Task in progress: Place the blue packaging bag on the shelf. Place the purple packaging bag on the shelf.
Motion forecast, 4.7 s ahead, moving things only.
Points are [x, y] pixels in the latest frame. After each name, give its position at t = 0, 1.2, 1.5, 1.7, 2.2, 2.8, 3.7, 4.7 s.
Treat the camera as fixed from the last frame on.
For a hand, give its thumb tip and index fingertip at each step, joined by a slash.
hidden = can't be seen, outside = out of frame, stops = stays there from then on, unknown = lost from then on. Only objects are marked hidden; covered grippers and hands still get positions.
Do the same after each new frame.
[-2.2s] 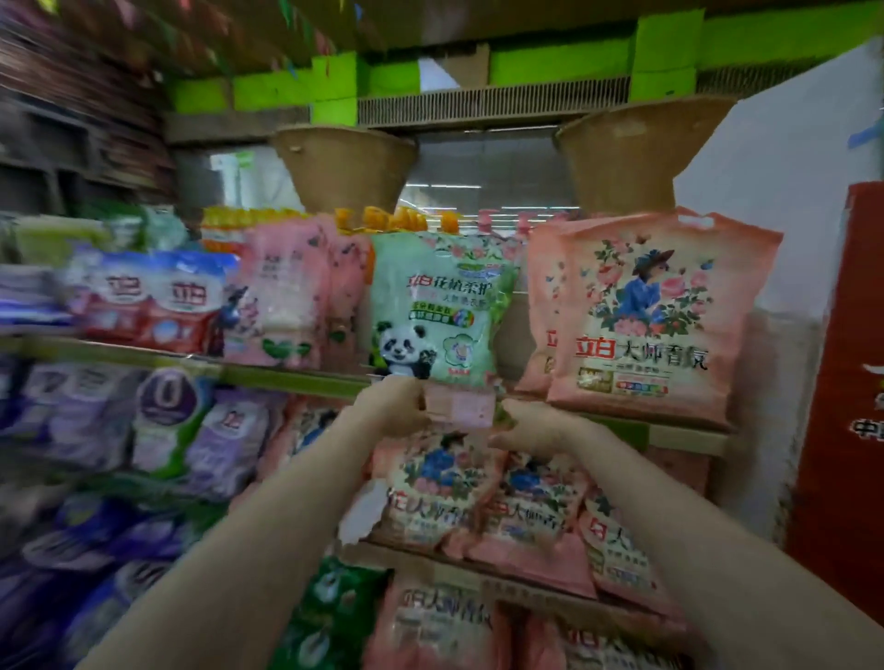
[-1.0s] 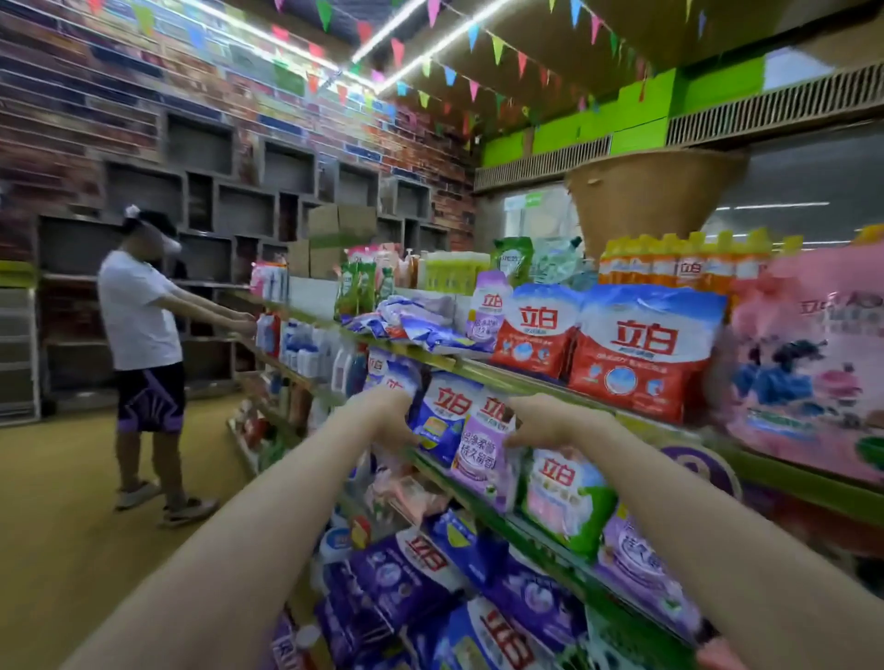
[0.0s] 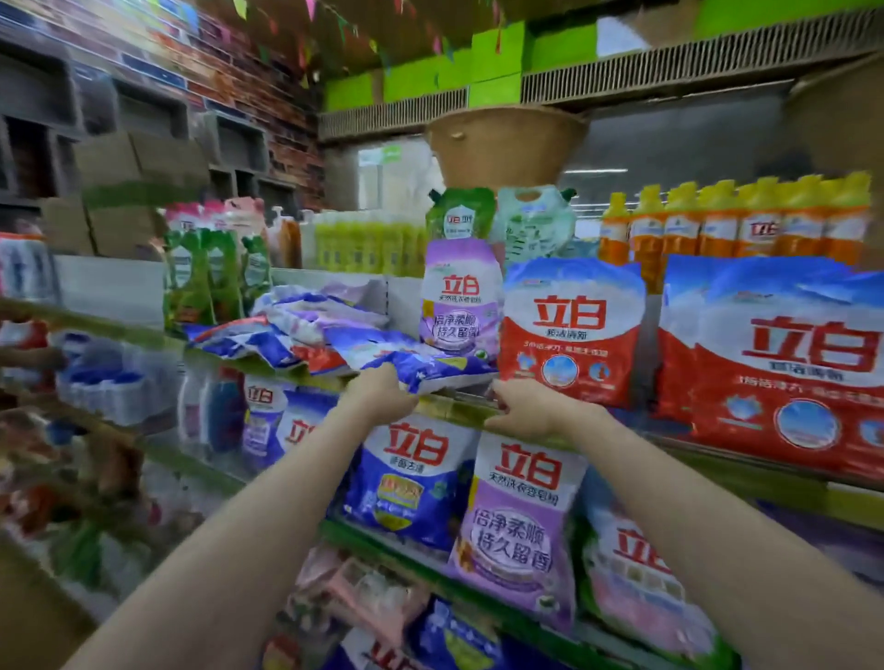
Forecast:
blue detergent bag: [412, 361] [397, 290] [409, 244] [395, 257] [369, 283] [356, 276] stops
purple soap powder bag: [307, 300] [307, 300] [307, 300] [373, 294] [329, 292] [293, 276] [342, 238] [461, 305]
left hand: [413, 391]/[389, 385] [359, 266]/[368, 243] [354, 277]/[348, 263] [327, 280]/[326, 284] [288, 273]/[283, 279] [252, 253]/[254, 257] [284, 242]/[274, 261] [419, 326]/[423, 332]
right hand: [483, 416]/[486, 395] [419, 302]/[426, 298] [429, 251]/[430, 265] [413, 259]/[415, 273] [385, 308]/[395, 307] [245, 289]/[250, 292] [352, 233]/[341, 244] [455, 354]/[484, 328]

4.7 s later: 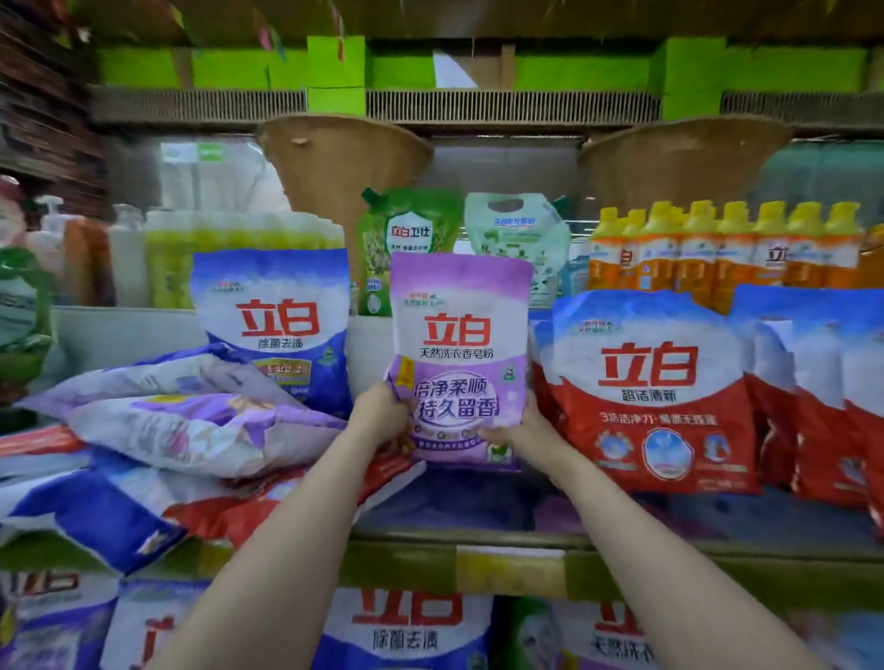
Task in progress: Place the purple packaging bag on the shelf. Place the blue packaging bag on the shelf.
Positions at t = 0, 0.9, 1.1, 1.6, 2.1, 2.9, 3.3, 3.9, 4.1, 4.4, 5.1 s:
blue detergent bag: [180, 378] [180, 378] [180, 378] [97, 379] [163, 375] [233, 333] [266, 345] stops
purple soap powder bag: [207, 432] [207, 432] [207, 432] [207, 432] [207, 432] [207, 432] [207, 432] [213, 436] [211, 404] [373, 384] [488, 382]
left hand: [405, 400]/[405, 407] [366, 395]/[359, 386] [280, 361]/[276, 355] [191, 326]/[188, 376] [154, 349]/[139, 337] [189, 362]/[182, 352] [147, 394]/[102, 422] [173, 390]/[155, 393] [155, 369]/[148, 336] [321, 351]/[311, 315] [434, 425]/[410, 414]
right hand: [472, 439]/[497, 389] [473, 419]/[465, 386] [342, 396]/[345, 377] [230, 370]/[227, 351] [252, 338]/[239, 358] [272, 371]/[333, 367] [298, 400]/[319, 409] [244, 389]/[260, 405] [261, 389]/[266, 404] [394, 379]/[386, 384] [513, 421]/[549, 389]

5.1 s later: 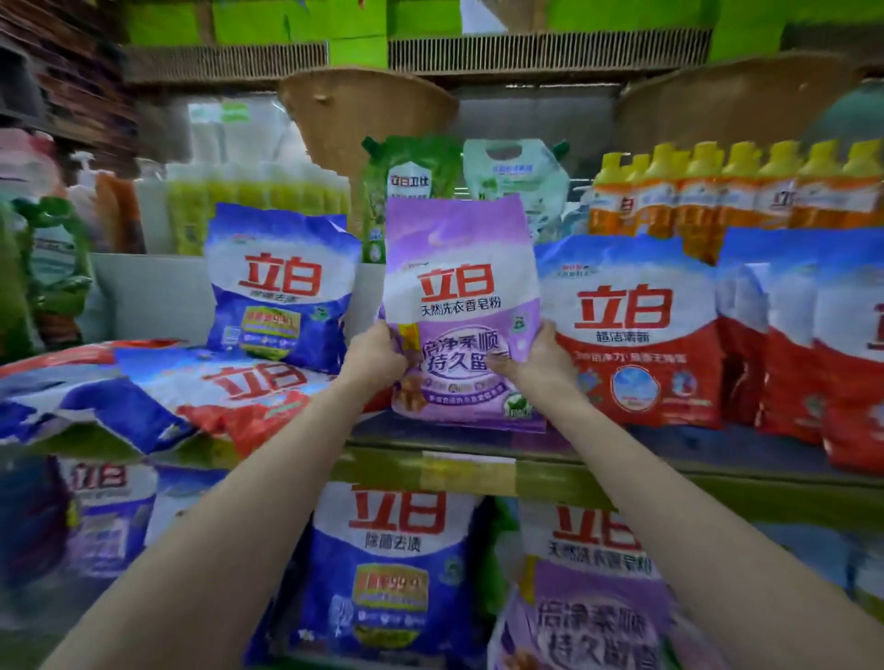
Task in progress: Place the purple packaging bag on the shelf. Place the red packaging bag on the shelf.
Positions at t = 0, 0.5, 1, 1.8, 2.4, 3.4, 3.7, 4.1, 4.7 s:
red and blue detergent bag: [249, 391] [257, 405] [280, 398] [438, 376] [633, 291] [585, 334] [611, 337] [611, 337] hidden
left hand: [417, 357]/[397, 348] [235, 386]/[206, 404] [242, 386]/[217, 393] [320, 383]/[329, 376] [591, 307]/[581, 303] [584, 409]/[572, 378] [359, 407]/[333, 389] [35, 382]/outside [24, 365]/[7, 397]
right hand: [486, 353]/[525, 327] [337, 399]/[316, 373] [344, 411]/[335, 399] [445, 422]/[447, 399] [722, 397]/[747, 333] [711, 424]/[705, 392] [460, 415]/[445, 386] [249, 378]/[257, 370] [91, 341]/[152, 347]

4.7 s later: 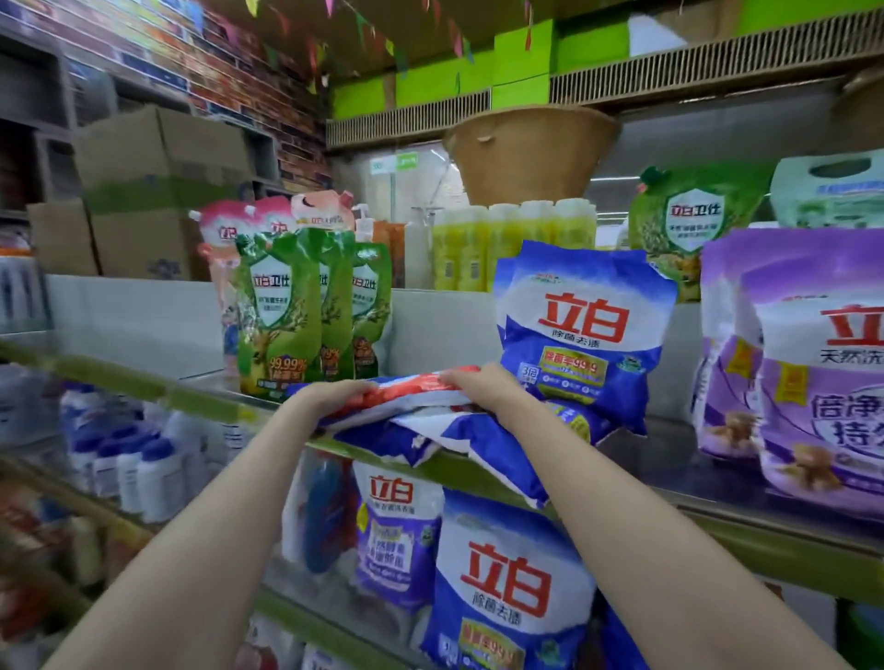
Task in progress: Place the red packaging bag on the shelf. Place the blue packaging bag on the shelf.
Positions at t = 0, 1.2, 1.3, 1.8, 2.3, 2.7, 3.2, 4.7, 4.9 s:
red and blue detergent bag: [401, 397] outside outside outside outside stops
blue detergent bag: [500, 445] [500, 445] [500, 445] [500, 445] [500, 445] [521, 418] [536, 309] [577, 365] [577, 365]
blue detergent bag: [376, 438] [376, 438] [376, 438] [376, 438] [376, 438] [376, 438] [376, 438] [395, 405] [399, 348]
left hand: [379, 387]/[357, 412] outside outside outside [507, 443]/[439, 443] [496, 400]/[484, 404] [481, 313]/[480, 295] [408, 412]/[401, 412] [403, 384]/[389, 368]
right hand: [438, 371]/[467, 379] outside outside outside [727, 448]/[709, 445] [573, 402]/[571, 415] [564, 374]/[566, 352] [488, 433]/[494, 426] [496, 407]/[514, 406]

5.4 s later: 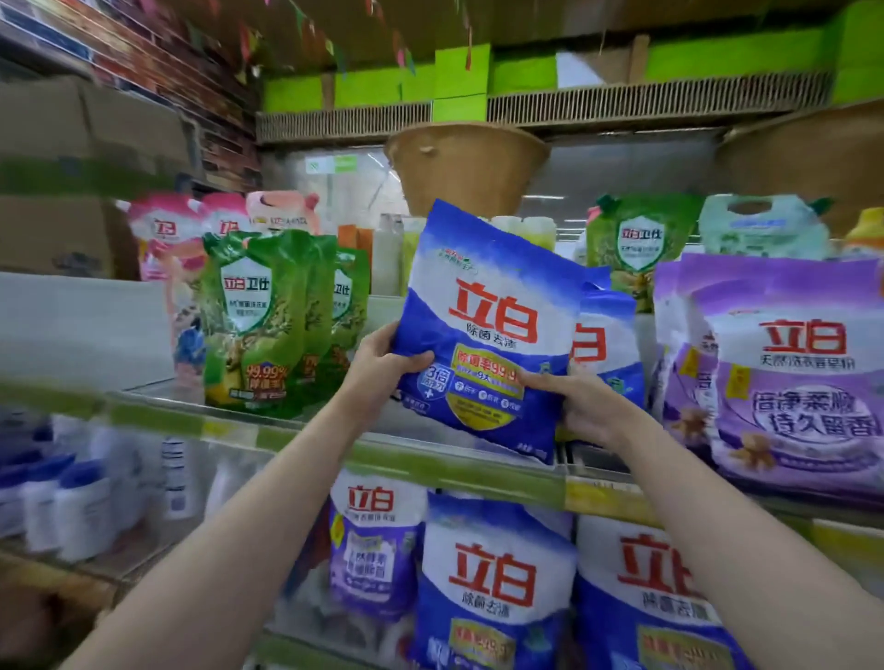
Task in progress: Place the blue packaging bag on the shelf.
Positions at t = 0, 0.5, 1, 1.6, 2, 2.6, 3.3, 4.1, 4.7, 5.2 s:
blue detergent bag: [486, 332] [549, 331] [567, 367] [528, 360] [536, 353] [523, 366] [547, 375] [536, 375] [528, 368] [526, 355]
left hand: [434, 359]/[432, 332] [491, 380]/[485, 362] [521, 419]/[496, 394] [473, 394]/[462, 382] [472, 391]/[468, 376] [491, 360]/[494, 371] [462, 321]/[505, 341] [463, 321]/[498, 347] [476, 361]/[461, 368] [488, 407]/[445, 369]
right hand: [513, 376]/[512, 356] [588, 378]/[613, 324] [605, 418]/[624, 393] [554, 426]/[586, 375] [575, 441]/[599, 384] [546, 396]/[543, 398] [614, 342]/[588, 363] [584, 345]/[585, 361] [582, 378]/[598, 373] [594, 451]/[603, 409]

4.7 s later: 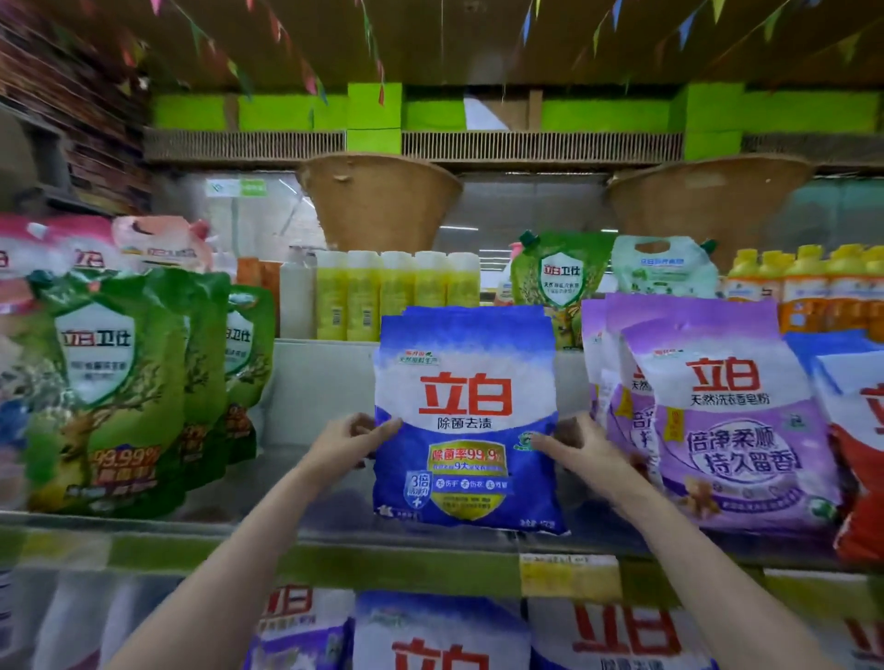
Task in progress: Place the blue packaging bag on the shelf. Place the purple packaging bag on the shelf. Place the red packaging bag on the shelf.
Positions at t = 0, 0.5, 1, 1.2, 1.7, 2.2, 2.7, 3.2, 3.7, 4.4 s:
purple soap powder bag: [732, 421] [732, 421] [722, 423] [704, 420] [685, 409] [686, 414] [681, 412] [688, 417] stops
red and blue detergent bag: [859, 449] [859, 449] [859, 449] [859, 449] [859, 449] [859, 449] [859, 449] [845, 443] [810, 442] [827, 442]
left hand: [408, 421]/[391, 428] [425, 475]/[371, 432] [689, 451]/[682, 461] [649, 454]/[666, 448] [628, 439]/[644, 439] [640, 441]/[653, 441] [655, 456]/[612, 415] outside/[829, 465] outside/[879, 475] outside/[795, 436]
right hand: [526, 433]/[541, 425] [544, 515]/[548, 464] [807, 479]/[798, 440] [758, 485]/[783, 422] [739, 505]/[745, 469] [766, 500]/[729, 462] [740, 487]/[757, 447] outside outside outside

